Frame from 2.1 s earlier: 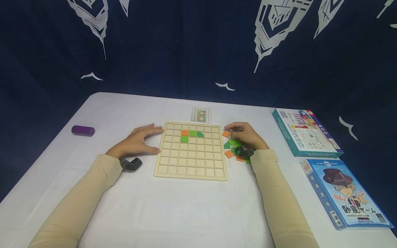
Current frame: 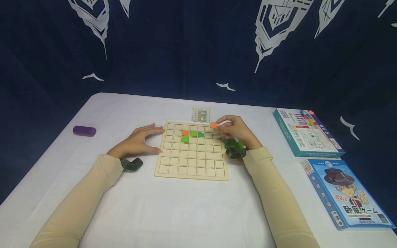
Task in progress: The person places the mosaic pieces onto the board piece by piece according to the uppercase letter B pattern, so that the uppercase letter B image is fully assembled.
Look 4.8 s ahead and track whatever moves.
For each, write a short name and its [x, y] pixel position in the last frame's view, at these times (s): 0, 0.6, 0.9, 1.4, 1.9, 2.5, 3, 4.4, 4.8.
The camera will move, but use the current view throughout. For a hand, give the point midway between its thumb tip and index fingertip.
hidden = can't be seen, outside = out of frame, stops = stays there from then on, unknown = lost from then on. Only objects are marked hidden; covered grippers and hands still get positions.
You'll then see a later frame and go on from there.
orange square tile: [213, 125] [198, 129] [191, 132] [186, 140] [184, 146] stops
right hand: [220, 127] [204, 131] [198, 134] [193, 141] [192, 147] [192, 147] [197, 143] [241, 137] [239, 139]

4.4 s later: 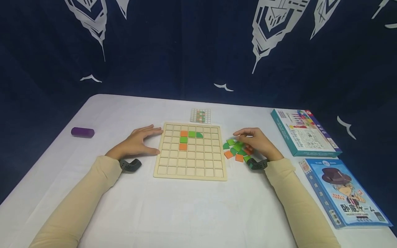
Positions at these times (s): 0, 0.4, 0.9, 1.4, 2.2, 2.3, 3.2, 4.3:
light green square tile: [231, 142] [229, 141] [229, 139] [229, 138] [220, 136] [217, 136] [195, 139] [192, 147]
right hand: [240, 138] [237, 139] [236, 139] [236, 139] [225, 137] [223, 138] [202, 141] [198, 147]

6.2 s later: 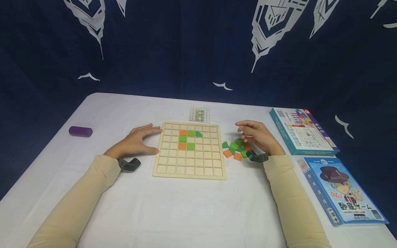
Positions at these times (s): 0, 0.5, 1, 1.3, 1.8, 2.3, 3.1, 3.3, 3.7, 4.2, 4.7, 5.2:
orange square tile: [245, 140] [245, 140] [245, 140] [245, 140] [245, 137] [243, 135] [229, 130] [226, 130] [214, 131] [204, 132] [202, 137] [199, 140]
right hand: [240, 127] [255, 128] [253, 135] [251, 140] [251, 139] [251, 137] [235, 133] [231, 132] [221, 133] [210, 133] [207, 138] [206, 141]

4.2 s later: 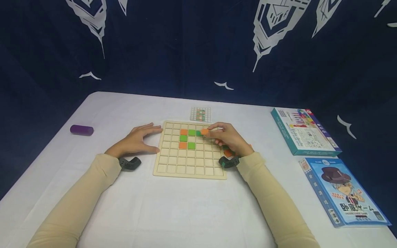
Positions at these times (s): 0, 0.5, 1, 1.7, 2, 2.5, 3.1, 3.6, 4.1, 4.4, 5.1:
orange square tile: [205, 132] [202, 137] [200, 139] stops
dark green quarter-circle tile: [226, 145] [226, 145] [226, 145] [226, 145] [226, 145] [226, 145] [226, 145] [227, 143] [231, 137] [228, 139] [217, 141]
right hand: [211, 133] [208, 137] [207, 141] [208, 138] [215, 137] [228, 139] [230, 144] [232, 144] [233, 136] [233, 137] [224, 140]

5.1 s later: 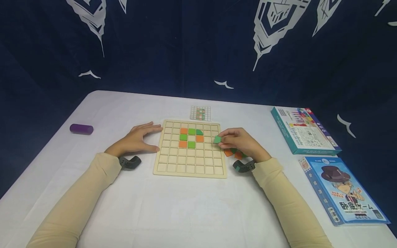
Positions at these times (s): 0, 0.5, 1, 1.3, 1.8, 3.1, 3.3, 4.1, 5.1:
dark green quarter-circle tile: [217, 140] [208, 143] [202, 144] stops
right hand: [224, 139] [215, 141] [209, 142] [207, 142] [205, 142] [232, 128] [239, 128] [246, 135] [244, 139]

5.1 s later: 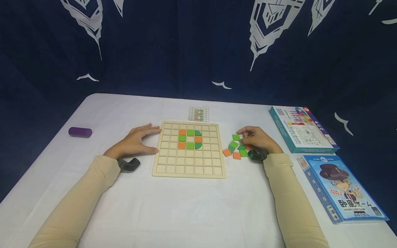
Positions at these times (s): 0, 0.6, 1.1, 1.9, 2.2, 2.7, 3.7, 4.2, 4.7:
light green square tile: [236, 137] [237, 135] [229, 131] [205, 132] [196, 136] [186, 142] [182, 152] stops
right hand: [243, 139] [244, 136] [236, 132] [212, 134] [203, 138] [194, 144] [189, 152] [188, 153] [190, 151]

